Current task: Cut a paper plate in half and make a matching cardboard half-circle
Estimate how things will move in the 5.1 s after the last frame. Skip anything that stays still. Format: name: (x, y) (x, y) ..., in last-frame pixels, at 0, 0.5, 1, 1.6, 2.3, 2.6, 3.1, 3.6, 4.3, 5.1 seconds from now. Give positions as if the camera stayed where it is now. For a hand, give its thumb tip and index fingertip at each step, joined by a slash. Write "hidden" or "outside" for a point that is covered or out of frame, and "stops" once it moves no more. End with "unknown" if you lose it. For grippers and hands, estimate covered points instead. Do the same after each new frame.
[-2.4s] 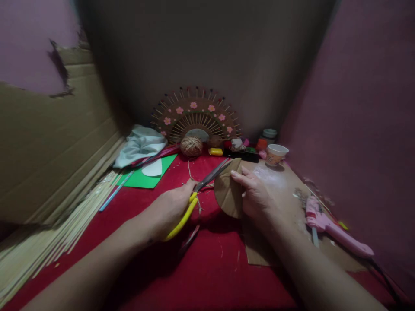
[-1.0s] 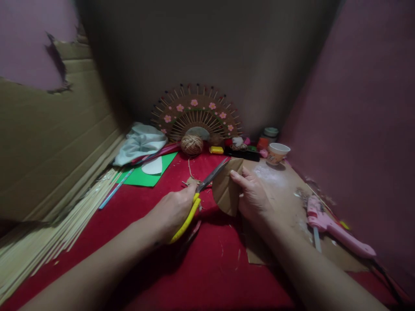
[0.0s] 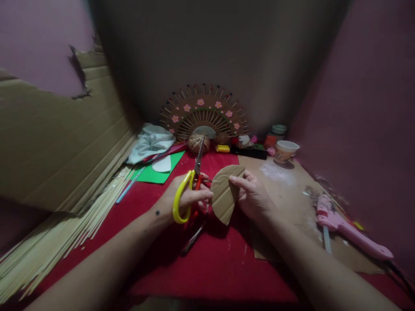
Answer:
yellow and red handled scissors: (194, 176) (192, 174) (191, 174) (171, 166) (171, 163) (176, 169) (186, 172) stops
cardboard half-circle with red and white printed side: (225, 194) (223, 197) (222, 202) (207, 174) (215, 173) (215, 180) (224, 184) stops
left hand: (215, 192)/(210, 180) (211, 183)/(209, 178) (211, 188)/(206, 177) (197, 172)/(188, 163) (197, 170)/(187, 163) (201, 177)/(191, 168) (208, 185)/(198, 172) (210, 184)/(200, 171) (210, 186)/(201, 172) (208, 182)/(198, 169)
right hand: (231, 177)/(232, 171) (229, 180)/(227, 174) (223, 186)/(218, 181) (221, 191)/(215, 186) (233, 177)/(233, 178) (234, 177)/(233, 175) (230, 180)/(227, 171) (231, 179)/(228, 170) (232, 176)/(228, 170) (228, 182)/(224, 174)

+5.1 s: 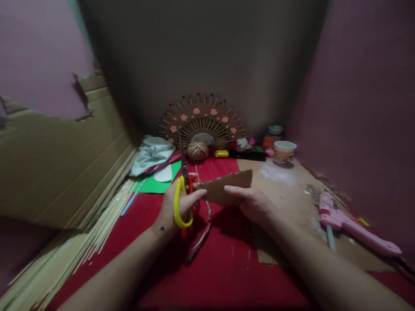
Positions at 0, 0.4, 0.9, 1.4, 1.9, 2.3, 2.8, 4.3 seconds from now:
yellow and red handled scissors: (184, 180) (179, 181) (184, 180) (199, 188) (201, 192) (202, 193) stops
cardboard half-circle with red and white printed side: (224, 188) (217, 194) (215, 206) (241, 169) (247, 165) (249, 164) (249, 164) (245, 167)
left hand: (207, 189)/(197, 177) (202, 180)/(196, 186) (206, 189)/(200, 185) (199, 198)/(204, 179) (202, 199)/(207, 185) (203, 198)/(208, 186) (201, 199)/(205, 185) (204, 202)/(209, 189)
right hand: (226, 188)/(222, 180) (216, 203)/(207, 187) (221, 193)/(213, 190) (242, 170)/(242, 159) (248, 165)/(249, 157) (251, 162)/(251, 155) (250, 163)/(251, 154) (245, 167)/(245, 159)

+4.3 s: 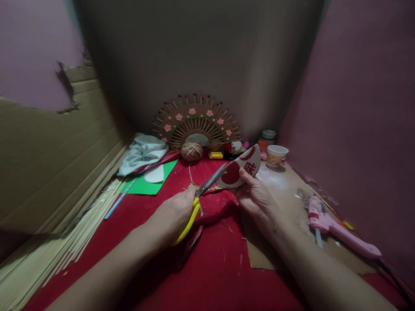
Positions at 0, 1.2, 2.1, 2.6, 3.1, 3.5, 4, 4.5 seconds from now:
yellow and red handled scissors: (196, 198) (197, 200) (196, 202) (180, 184) (183, 185) (184, 185) (197, 196) (200, 204)
cardboard half-circle with red and white printed side: (240, 170) (233, 177) (231, 178) (226, 182) (221, 195) (222, 194) (228, 188) (228, 191)
left hand: (197, 205)/(202, 191) (195, 210)/(201, 191) (192, 206)/(193, 204) (204, 195)/(195, 180) (200, 199)/(197, 182) (200, 198)/(197, 182) (200, 207)/(202, 189) (198, 211)/(198, 190)
right hand: (239, 170)/(240, 162) (230, 177)/(230, 170) (230, 178)/(230, 170) (225, 183)/(225, 176) (235, 175)/(230, 173) (237, 173)/(231, 173) (240, 173)/(242, 175) (241, 175)/(241, 177)

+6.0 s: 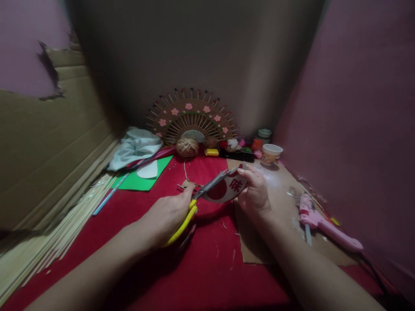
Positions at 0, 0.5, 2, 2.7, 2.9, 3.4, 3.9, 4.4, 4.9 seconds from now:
yellow and red handled scissors: (194, 200) (191, 194) (195, 199) (197, 204) (196, 205) (182, 182) (183, 184) (191, 190) (183, 185)
left hand: (191, 212)/(194, 187) (188, 204)/(191, 190) (195, 209)/(197, 186) (193, 208)/(195, 186) (194, 210)/(195, 192) (195, 191)/(188, 173) (200, 197)/(195, 178) (205, 204)/(202, 184) (201, 197)/(194, 177)
right hand: (240, 170)/(241, 172) (240, 170)/(242, 171) (237, 174)/(238, 177) (233, 177)/(231, 183) (234, 177)/(233, 182) (237, 173)/(239, 174) (223, 179)/(223, 172) (224, 180)/(225, 175) (222, 181)/(221, 172)

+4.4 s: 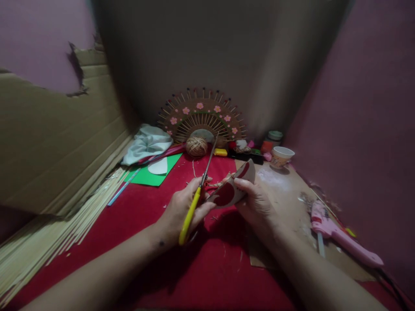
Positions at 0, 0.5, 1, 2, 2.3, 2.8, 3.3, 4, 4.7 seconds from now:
yellow and red handled scissors: (200, 188) (192, 183) (184, 180) (203, 193) (202, 194) (202, 196) (199, 203) (194, 214) (194, 214)
cardboard half-circle with red and white printed side: (231, 188) (230, 186) (233, 183) (244, 173) (244, 173) (244, 174) (245, 174) (235, 182) (228, 187)
white paper plate half: (159, 167) (159, 167) (159, 167) (159, 167) (159, 167) (159, 167) (159, 167) (163, 164) (203, 197)
left hand: (215, 202)/(212, 183) (211, 195)/(204, 175) (211, 192)/(203, 171) (203, 202)/(206, 192) (198, 201)/(204, 185) (196, 202)/(202, 188) unknown
right hand: (235, 180)/(236, 175) (233, 181)/(232, 172) (236, 183)/(233, 174) (244, 174)/(248, 157) (242, 175)/(246, 160) (242, 175)/(247, 160) (246, 173)/(251, 160) (237, 177)/(235, 170) (231, 178)/(219, 174)

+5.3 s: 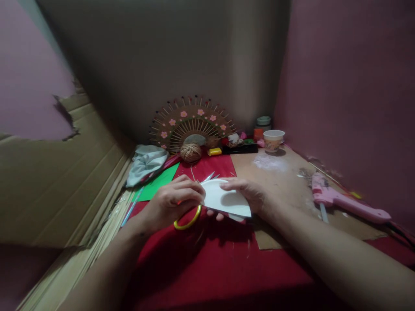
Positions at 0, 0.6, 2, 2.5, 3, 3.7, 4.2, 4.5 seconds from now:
white paper plate half: (225, 198) (214, 193) (208, 196) (207, 198) (212, 201) (205, 196) (202, 197) (207, 199)
left hand: (200, 203)/(205, 207) (200, 189)/(201, 183) (197, 184)/(201, 182) (198, 189)/(203, 184) (205, 195)/(208, 187) (203, 197)/(202, 179) (201, 196)/(202, 181) (199, 191)/(202, 179)
right hand: (221, 184)/(205, 191) (219, 194)/(206, 184) (216, 191)/(205, 183) (215, 192)/(205, 183) (213, 193)/(204, 189) (214, 183)/(216, 191) (214, 181)/(214, 190) (214, 177)/(213, 195)

